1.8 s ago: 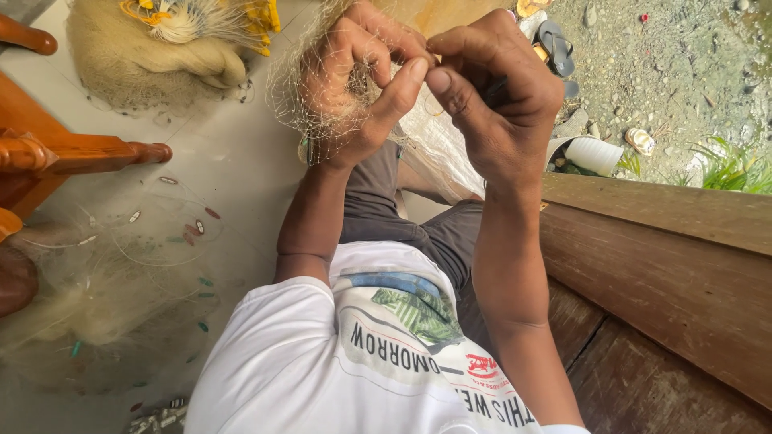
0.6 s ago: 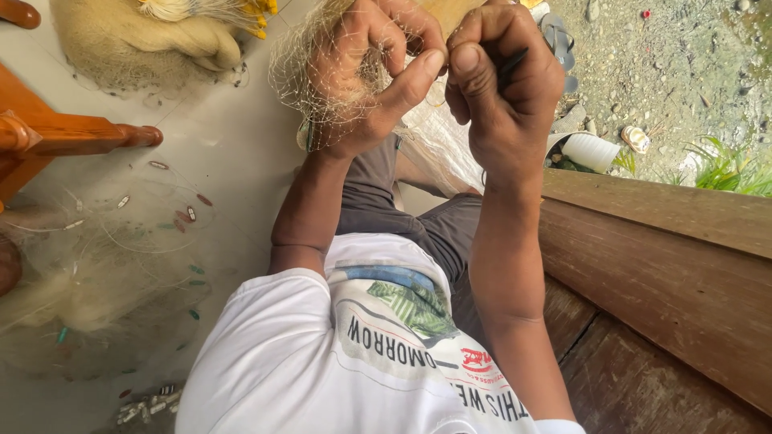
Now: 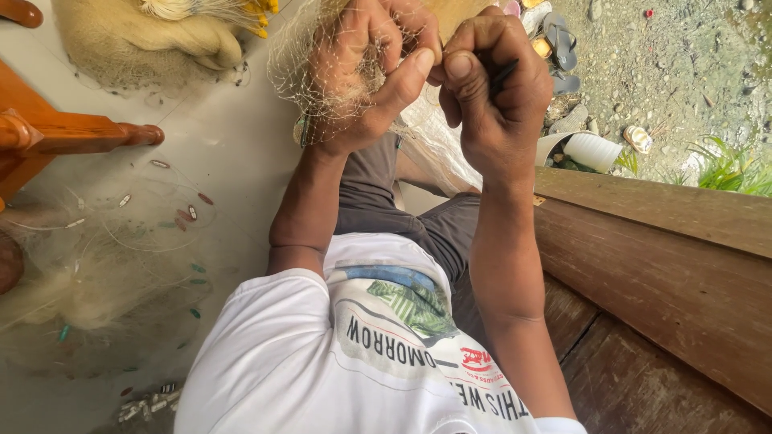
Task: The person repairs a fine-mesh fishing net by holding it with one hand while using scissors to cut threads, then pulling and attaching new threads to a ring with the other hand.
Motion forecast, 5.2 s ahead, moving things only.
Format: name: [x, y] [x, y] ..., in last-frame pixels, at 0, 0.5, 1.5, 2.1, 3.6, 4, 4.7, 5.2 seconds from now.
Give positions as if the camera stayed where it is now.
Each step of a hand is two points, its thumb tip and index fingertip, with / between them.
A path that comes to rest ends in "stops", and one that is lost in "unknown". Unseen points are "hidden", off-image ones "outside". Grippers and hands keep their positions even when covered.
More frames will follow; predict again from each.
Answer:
fine-mesh fishing net: [326, 72] [324, 69] [328, 75] [331, 66] [345, 75] [354, 65] [380, 61] [358, 60]
black netting needle: [501, 77] [511, 74] [509, 150] hidden [627, 253] [637, 264] [643, 259] [660, 276]
left hand: [426, 63]/[392, 65] [411, 42]/[388, 45] [428, 55]/[392, 52] [409, 38]/[418, 28] [447, 56]/[409, 70] [436, 53]/[403, 37] [427, 17]/[435, 4] [407, 39]/[419, 23]
right hand: [455, 53]/[453, 63] [467, 51]/[456, 44] [458, 124]/[459, 116] [430, 141]/[427, 135] [630, 224]/[601, 232] [643, 237]/[615, 239] [660, 244]/[631, 240] [676, 263]/[646, 259]

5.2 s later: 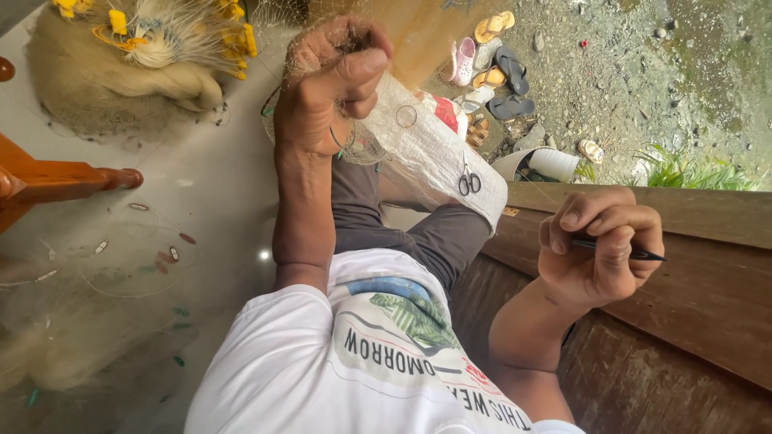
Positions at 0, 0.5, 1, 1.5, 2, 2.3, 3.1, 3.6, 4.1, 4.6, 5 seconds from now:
fine-mesh fishing net: [332, 84] [343, 80] [345, 60] [356, 49] [349, 2] [304, 39] [280, 63] [274, 67] [272, 66] [271, 68] [279, 68]
black netting needle: [615, 248] [563, 204] [459, 190] [270, 164] [208, 38] [270, 48] [375, 66] [371, 61] [364, 62] [374, 58] [392, 59]
left hand: [373, 64]/[382, 50] [370, 60]/[383, 47] [389, 73]/[396, 64] [400, 70]/[399, 62] [369, 41]/[372, 30] [347, 35]/[353, 21] [345, 60]/[348, 55] [342, 63]/[347, 60] [338, 63]/[352, 58] [354, 70]/[356, 66] [368, 61]/[369, 56]
right hand: [625, 235]/[602, 236] [523, 176]/[521, 175] [458, 251]/[455, 245] [248, 144]/[235, 111] [213, 52]/outside outside [386, 85]/[383, 68] [390, 91]/[383, 67] [373, 80]/[380, 56] [383, 75]/[406, 37] [382, 73]/[378, 44]

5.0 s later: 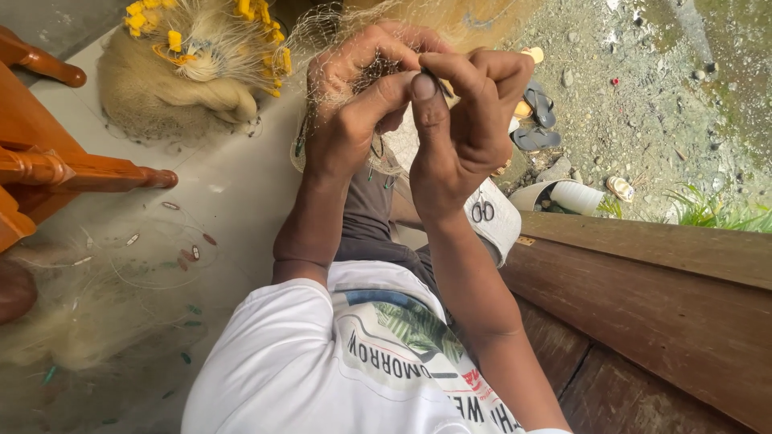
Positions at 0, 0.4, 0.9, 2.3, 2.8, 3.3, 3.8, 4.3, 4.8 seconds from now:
fine-mesh fishing net: [334, 82] [337, 75] [337, 77] [338, 90] [334, 89] [349, 85] [374, 80] [392, 86] [393, 86]
black netting needle: [437, 82] [545, 177] [435, 100] [436, 77] [533, 169] [449, 241] [418, 260] [396, 239] [376, 274]
left hand: [413, 82]/[415, 78] [402, 81]/[407, 77] [400, 83]/[406, 77] [410, 88]/[419, 86] [408, 88]/[414, 89] [395, 93]/[400, 87] [423, 99]/[427, 95] [442, 113]/[440, 108] [441, 112]/[439, 103]
right hand: [425, 93]/[426, 68] [571, 187]/[585, 163] [430, 115]/[438, 90] [443, 89]/[452, 72] [517, 198]/[550, 167] [451, 244]/[446, 232] [410, 269]/[400, 260] [392, 252]/[387, 238] [367, 283]/[361, 278]

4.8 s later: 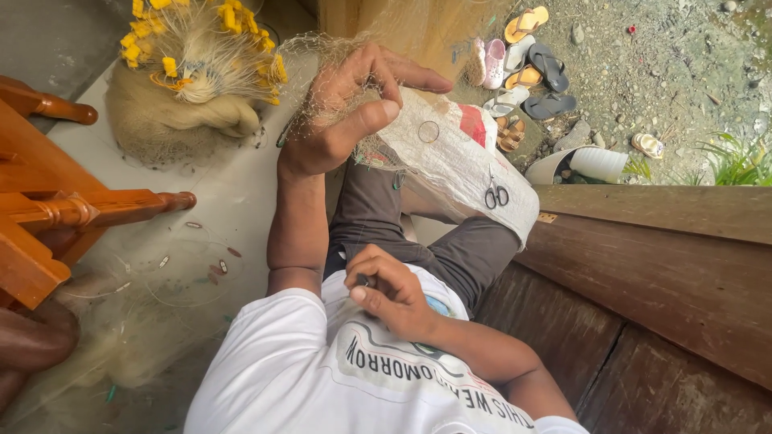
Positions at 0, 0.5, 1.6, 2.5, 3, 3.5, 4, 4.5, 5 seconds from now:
black netting needle: [364, 281] [440, 132] [417, 187] [466, 233] [492, 134] [475, 213] [471, 324] [551, 359] [453, 266]
left hand: [390, 114]/[386, 106] [384, 111]/[386, 104] [380, 112]/[381, 103] [390, 109]/[398, 98] [383, 107]/[384, 98] stops
right hand: [356, 291]/[350, 286] [454, 108]/[421, 101] [397, 195]/[396, 179] [436, 215]/[446, 204] [452, 107]/[459, 104] [444, 199]/[445, 187] [449, 302]/[442, 288] [533, 356]/[507, 360] [440, 265]/[431, 247]

